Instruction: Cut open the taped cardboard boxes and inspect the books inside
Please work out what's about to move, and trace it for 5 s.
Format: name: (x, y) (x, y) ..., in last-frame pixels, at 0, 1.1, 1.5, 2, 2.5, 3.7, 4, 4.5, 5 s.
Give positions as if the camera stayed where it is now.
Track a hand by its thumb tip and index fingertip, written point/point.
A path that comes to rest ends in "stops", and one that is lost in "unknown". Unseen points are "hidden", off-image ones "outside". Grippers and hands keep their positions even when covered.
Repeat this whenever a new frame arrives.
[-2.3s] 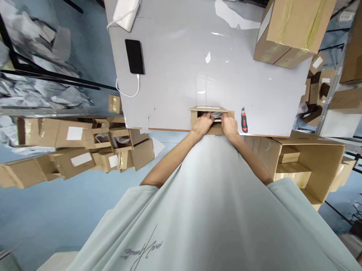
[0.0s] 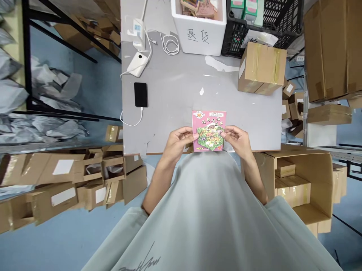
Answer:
pink illustrated book: (209, 131) (208, 130) (210, 130) (209, 120) (213, 127) (210, 120) (212, 125) (211, 129) (210, 125)
left hand: (201, 135)/(196, 134) (203, 131)/(200, 125) (202, 133)/(199, 134) (207, 131)/(205, 132) (203, 130)/(198, 123) (214, 138)/(213, 134) (203, 132)/(198, 124) (202, 132)/(198, 133) (213, 139)/(207, 137)
right hand: (220, 134)/(221, 130) (215, 131)/(214, 130) (218, 130)/(215, 128) (203, 141)/(206, 130) (217, 134)/(222, 133) (203, 134)/(207, 128) (214, 131)/(213, 129) (214, 131)/(214, 127) (204, 139)/(207, 132)

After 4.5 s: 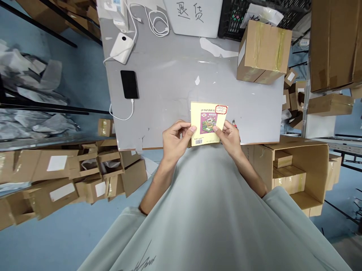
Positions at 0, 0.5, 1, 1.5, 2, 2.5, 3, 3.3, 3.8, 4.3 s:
left hand: (198, 127)/(194, 128) (210, 134)/(204, 132) (197, 129)/(193, 125) (202, 130)/(199, 131) (201, 130)/(196, 130) (210, 139)/(209, 132) (199, 127)/(199, 125) (196, 129)/(199, 129) (196, 128)/(196, 122) (197, 123)/(196, 127)
right hand: (211, 126)/(211, 121) (201, 135)/(204, 127) (216, 129)/(216, 132) (220, 128)/(222, 135) (221, 125)/(221, 123) (213, 131)/(210, 129) (216, 131)/(212, 127) (218, 136)/(212, 132) (225, 124)/(220, 123) (219, 125)/(219, 130)

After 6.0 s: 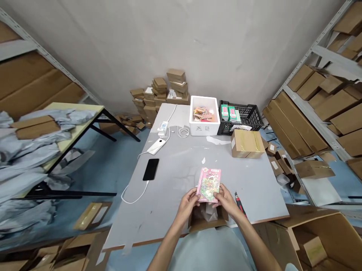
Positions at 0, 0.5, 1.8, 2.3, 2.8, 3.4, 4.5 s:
pink illustrated book: (209, 185) (207, 119) (209, 116) stops
small opened cardboard box: (208, 216) (208, 216) (193, 230) outside hidden hidden hidden
left hand: (203, 194)/(203, 190) (200, 128)/(197, 124) (182, 247)/(178, 242) outside unknown
right hand: (212, 192)/(212, 185) (212, 129)/(216, 129) (207, 215)/(211, 208) unknown

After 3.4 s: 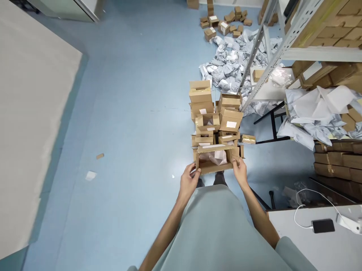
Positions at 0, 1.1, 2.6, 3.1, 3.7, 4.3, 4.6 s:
small opened cardboard box: (217, 159) (183, 96) hidden hidden hidden hidden hidden
left hand: (199, 168)/(198, 163) (184, 113)/(186, 111) outside outside outside outside unknown
right hand: (234, 159)/(234, 163) (207, 109)/(208, 111) outside outside outside outside outside

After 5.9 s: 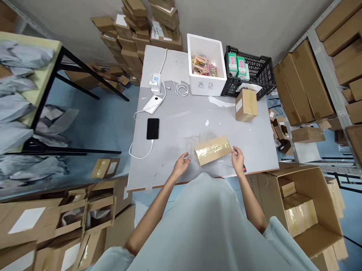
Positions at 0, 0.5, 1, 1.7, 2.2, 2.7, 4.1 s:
right hand: (231, 151)/(230, 147) (227, 154)/(229, 148) (232, 155)/(232, 152) (231, 155)/(230, 151) (225, 153)/(224, 148) (227, 158)/(225, 156) unknown

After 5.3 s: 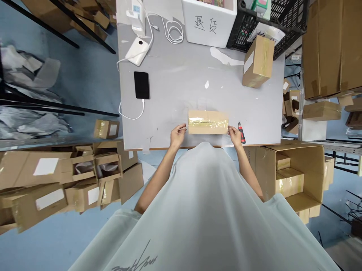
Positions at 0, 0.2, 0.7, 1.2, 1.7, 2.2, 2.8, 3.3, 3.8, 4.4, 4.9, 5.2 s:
taped cardboard box with white label: (208, 123) (208, 123) (209, 118) (209, 126) (209, 123) (213, 122) (216, 123) (227, 124) (213, 121) stops
left hand: (185, 128)/(186, 125) (187, 132)/(188, 126) (193, 131)/(192, 125) (193, 130)/(192, 129) (186, 131)/(191, 136) (193, 123)/(191, 121) (189, 122)/(190, 125) (212, 121)/(211, 122) (202, 119)/(196, 118) (199, 118)/(196, 114) (203, 128)/(204, 131) (198, 121)/(199, 125)
right hand: (229, 127)/(226, 126) (227, 131)/(224, 128) (224, 129)/(224, 129) (226, 128)/(223, 128) (225, 138)/(222, 133) (232, 121)/(229, 123) (234, 122)/(231, 124) (236, 124)/(236, 120) (223, 121)/(220, 121) (225, 120)/(220, 118) (224, 130)/(223, 126) (226, 120)/(225, 121)

